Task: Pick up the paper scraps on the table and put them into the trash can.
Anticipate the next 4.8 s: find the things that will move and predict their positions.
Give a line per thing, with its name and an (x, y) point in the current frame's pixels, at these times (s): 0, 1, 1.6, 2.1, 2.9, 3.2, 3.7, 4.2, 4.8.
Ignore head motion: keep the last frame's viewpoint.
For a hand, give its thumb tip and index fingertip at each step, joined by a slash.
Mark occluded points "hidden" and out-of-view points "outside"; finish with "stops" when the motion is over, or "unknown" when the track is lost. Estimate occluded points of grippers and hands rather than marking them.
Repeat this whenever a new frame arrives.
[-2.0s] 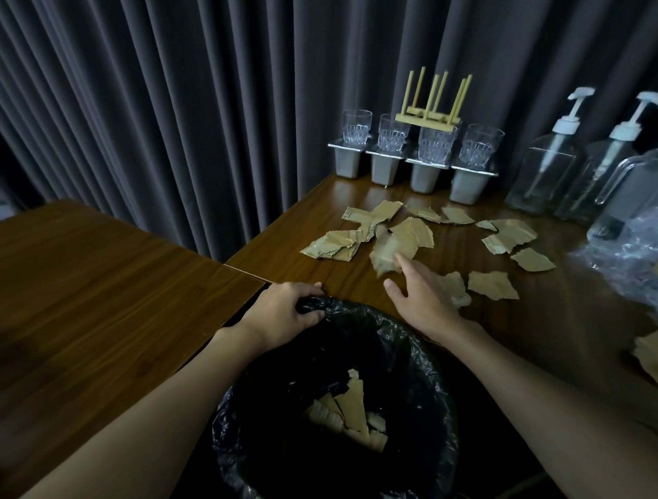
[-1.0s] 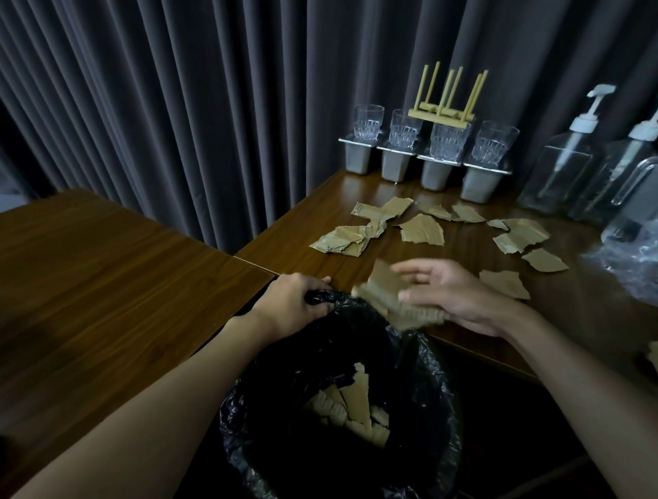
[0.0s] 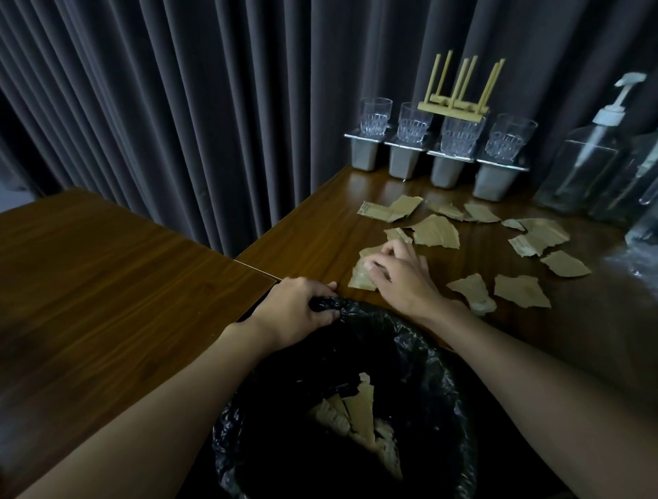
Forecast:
trash can with black liner: (344, 409) (341, 412) (341, 414) (341, 413) (360, 419) (396, 434) (406, 442) (398, 440) (393, 436)
ragged cardboard scrap: (365, 274) (370, 382) hidden hidden hidden hidden hidden hidden hidden
rectangular cardboard scrap: (373, 255) (407, 279) (402, 277) (403, 280) (408, 280) (376, 467) hidden hidden hidden
notched cardboard scrap: (473, 292) (473, 292) (473, 292) (473, 292) (469, 290) (468, 289) (455, 291) (440, 321) hidden
jagged oblong cardboard scrap: (522, 291) (522, 291) (522, 291) (522, 291) (522, 291) (522, 291) (522, 291) (522, 291) (487, 297)
left hand: (336, 310)/(342, 297) (335, 309)/(341, 299) (335, 311)/(342, 301) (336, 311)/(342, 298) (344, 311)/(353, 307) (368, 319)/(373, 313) (380, 324)/(381, 315) (369, 323)/(371, 315) (370, 322)/(371, 315)
right hand: (370, 264)/(364, 263) (404, 276)/(398, 266) (408, 288)/(406, 276) (399, 293)/(408, 261) (421, 279)/(421, 255) (478, 293)/(471, 282) (459, 302)/(472, 284) (464, 315)/(452, 299) (498, 307)/(494, 297)

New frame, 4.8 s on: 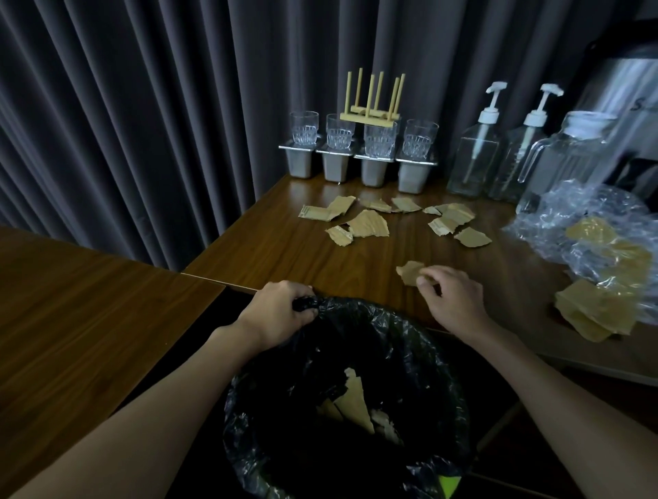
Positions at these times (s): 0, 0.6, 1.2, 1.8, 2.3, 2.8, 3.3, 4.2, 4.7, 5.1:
trash can with black liner: (347, 403) (344, 402) (345, 398) (343, 400) (342, 399) (342, 393) (342, 389) (340, 398) (338, 387) (332, 387)
small cardboard scrap: (339, 236) (339, 236) (339, 236) (345, 251) (352, 321) hidden hidden hidden hidden hidden
large fan-shaped cardboard scrap: (368, 224) (368, 224) (368, 224) (368, 224) (368, 224) (368, 224) (355, 236) (356, 320) hidden hidden
right hand: (420, 278)/(418, 271) (412, 278)/(404, 266) (343, 257)/(343, 234) (351, 257)/(350, 259) (360, 285)/(349, 282) (357, 243)/(365, 220) (361, 235)/(355, 241) (359, 274)/(348, 273) (332, 238)/(336, 215) (326, 230)/(329, 212)

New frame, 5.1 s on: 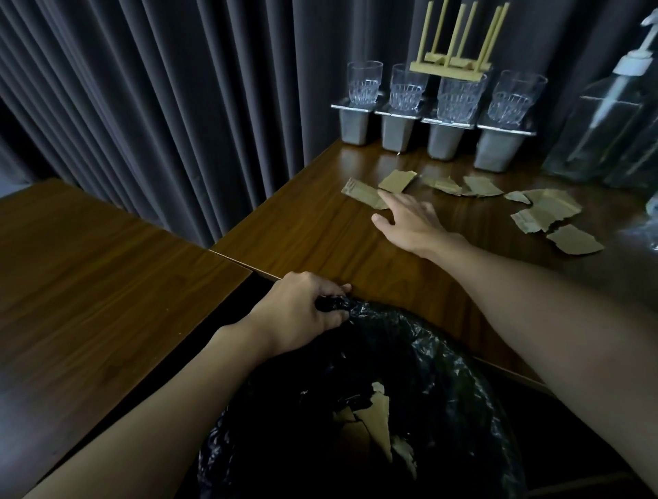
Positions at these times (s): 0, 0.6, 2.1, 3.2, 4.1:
trash can with black liner: (360, 414) (360, 441) (352, 415) (362, 433) (376, 438)
cardboard strip: (364, 193) (375, 265) hidden hidden hidden
angular cardboard scrap: (397, 181) (397, 181) (397, 181) (398, 236) (377, 469)
left hand: (347, 311)/(353, 297) (347, 311)/(351, 289) (346, 313)/(349, 304) (348, 318)/(345, 309) (349, 317)/(342, 314)
right hand: (375, 212)/(382, 189) (384, 268)/(396, 266) (385, 208)/(394, 188) (399, 251)/(401, 245) (423, 256)/(407, 252)

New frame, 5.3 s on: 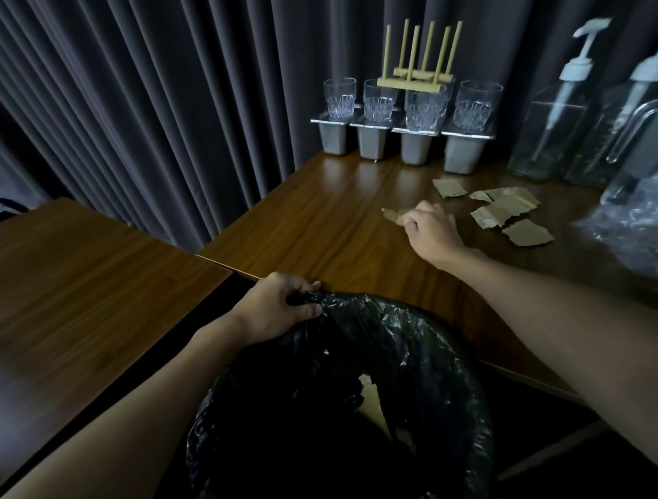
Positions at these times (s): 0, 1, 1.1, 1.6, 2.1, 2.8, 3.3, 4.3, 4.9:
trash can with black liner: (339, 406) (387, 423) (386, 425) (380, 427) (383, 436) (383, 420) (380, 428) stops
rounded cardboard scrap: (527, 234) (527, 234) (521, 231) (495, 259) (468, 284) hidden hidden hidden hidden
long cardboard scrap: (500, 211) (500, 211) (500, 211) (500, 211) (500, 211) (492, 213) (466, 270) (446, 333) hidden
cardboard scrap with pale tip: (502, 194) (502, 194) (502, 194) (502, 194) (502, 194) (502, 194) (450, 235) (433, 253) (445, 260)
left hand: (319, 307)/(315, 300) (357, 316)/(349, 315) stops
right hand: (409, 218)/(404, 226) (503, 251)/(528, 229) (505, 249)/(525, 227) (494, 263)/(484, 264) (469, 279)/(458, 263) (477, 225)/(495, 201) (454, 266)/(449, 269) (447, 277)/(431, 267) (455, 268)/(454, 267)

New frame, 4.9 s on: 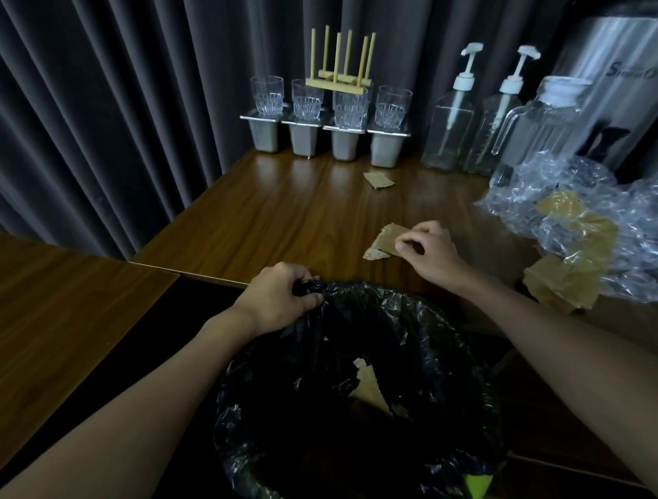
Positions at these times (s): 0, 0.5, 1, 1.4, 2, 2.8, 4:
trash can with black liner: (358, 396) (358, 396) (355, 395) (338, 378) (336, 381) (395, 403) (496, 425)
crumpled clear plastic wrap with brown tape: (574, 226) (574, 226) (574, 226) (574, 226) (574, 226) (574, 226) (611, 227)
small square cardboard scrap: (378, 180) (378, 180) (378, 180) (378, 180) (366, 192) (438, 276) hidden
left hand: (321, 294)/(311, 295) (321, 294)/(312, 294) (321, 294)/(312, 296) (324, 291)/(312, 291) (324, 290)/(313, 289) (352, 290)/(339, 290) (449, 315)/(434, 316)
right hand: (397, 246)/(395, 246) (407, 244)/(408, 230) (380, 237)/(375, 229) (377, 205)/(388, 183) (370, 200)/(371, 196) (445, 273)/(433, 263) (548, 285)/(585, 221)

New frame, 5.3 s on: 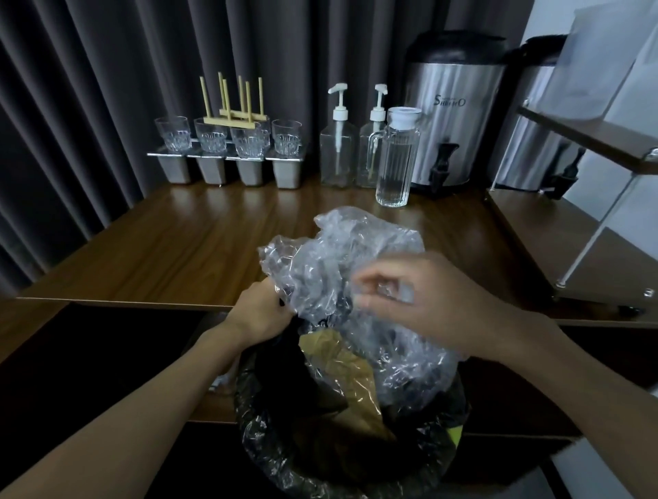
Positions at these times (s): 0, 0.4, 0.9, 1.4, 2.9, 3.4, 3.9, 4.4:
trash can with black liner: (350, 396) (350, 391) (351, 395) (354, 395) (288, 415) outside (201, 485) (182, 489)
crumpled clear plastic wrap with brown tape: (355, 309) (364, 357) (351, 381) (351, 384) (285, 433) (210, 490) (194, 484) (172, 489)
left hand: (298, 299)/(293, 302) (304, 302)/(293, 305) (304, 302)/(292, 304) (303, 304)/(291, 306) (186, 353)/(168, 352) (104, 475)/(82, 481) outside outside
right hand: (355, 299)/(344, 277) (344, 348)/(335, 346) (317, 376)/(293, 327) (333, 362)/(325, 324) (278, 404)/(256, 383) (277, 399)/(263, 374) (266, 416)/(259, 396) (240, 447)/(242, 413)

